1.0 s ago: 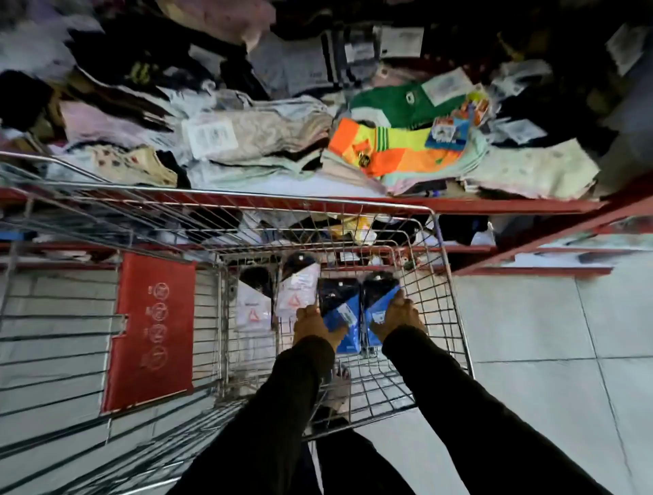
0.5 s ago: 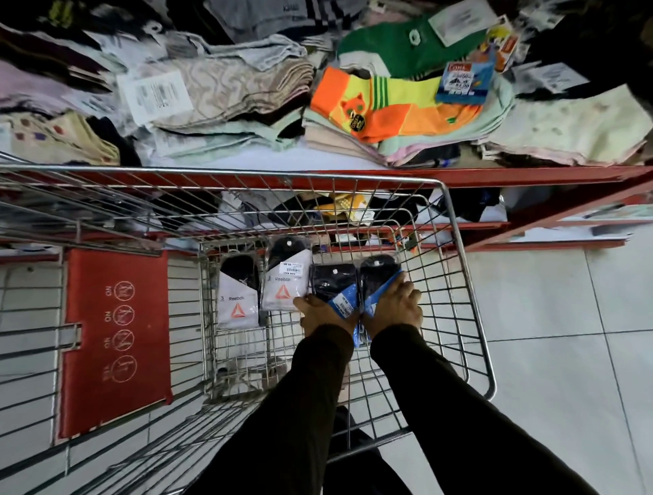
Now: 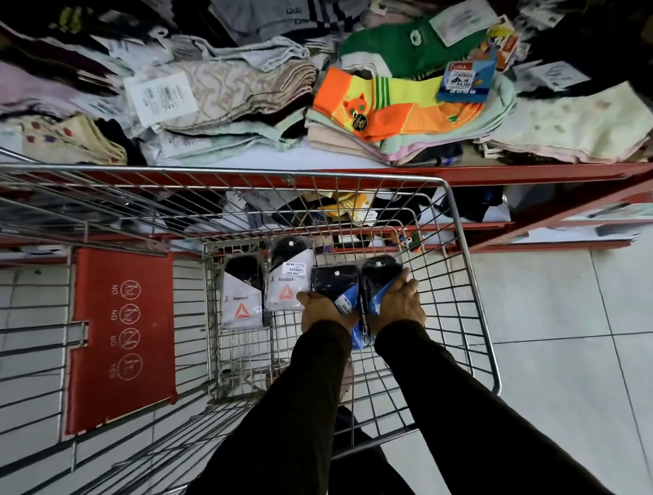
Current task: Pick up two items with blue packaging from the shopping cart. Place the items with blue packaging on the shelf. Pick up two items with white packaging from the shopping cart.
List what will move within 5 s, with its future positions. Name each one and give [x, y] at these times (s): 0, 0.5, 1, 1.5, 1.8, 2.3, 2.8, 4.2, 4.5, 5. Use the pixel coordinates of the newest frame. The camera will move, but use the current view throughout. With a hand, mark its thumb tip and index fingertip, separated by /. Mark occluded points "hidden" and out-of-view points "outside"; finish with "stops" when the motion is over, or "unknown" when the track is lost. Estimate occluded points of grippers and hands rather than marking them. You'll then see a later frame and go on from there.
blue and black sock pack: [336, 303] [299, 285] hidden hidden hidden hidden hidden hidden hidden hidden
white and black Reebok sock pack: [242, 293] [242, 293] hidden hidden hidden hidden hidden [243, 283] [243, 282] [202, 280]
left hand: [361, 311]/[310, 296] [322, 302]/[258, 279] unknown
right hand: [359, 314]/[412, 267] [351, 314]/[427, 252] [344, 73]/outside unknown

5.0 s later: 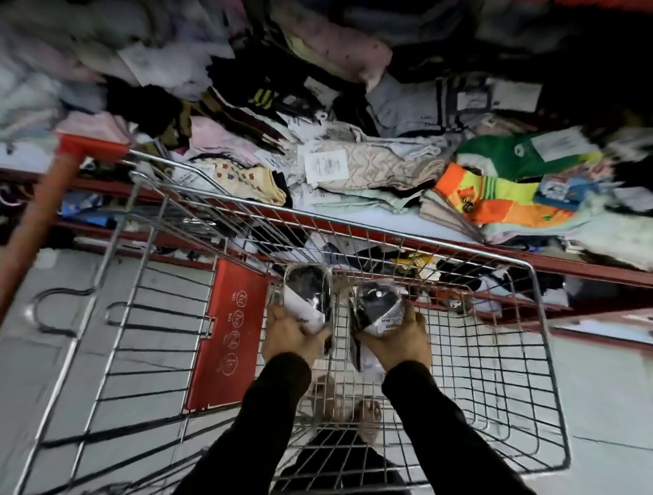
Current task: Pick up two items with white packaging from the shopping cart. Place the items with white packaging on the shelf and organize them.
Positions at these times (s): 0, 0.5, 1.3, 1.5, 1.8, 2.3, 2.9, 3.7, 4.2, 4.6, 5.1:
white and black Reebok sock pack: [307, 304] [294, 169] outside outside outside outside outside outside stops
white and black Reebok sock pack with price sticker: [377, 320] [475, 206] hidden outside outside outside outside outside stops
left hand: [335, 324]/[291, 315] [343, 225]/[228, 155] outside outside outside outside outside unknown
right hand: [352, 334]/[405, 302] [416, 238]/[529, 167] outside outside outside unknown

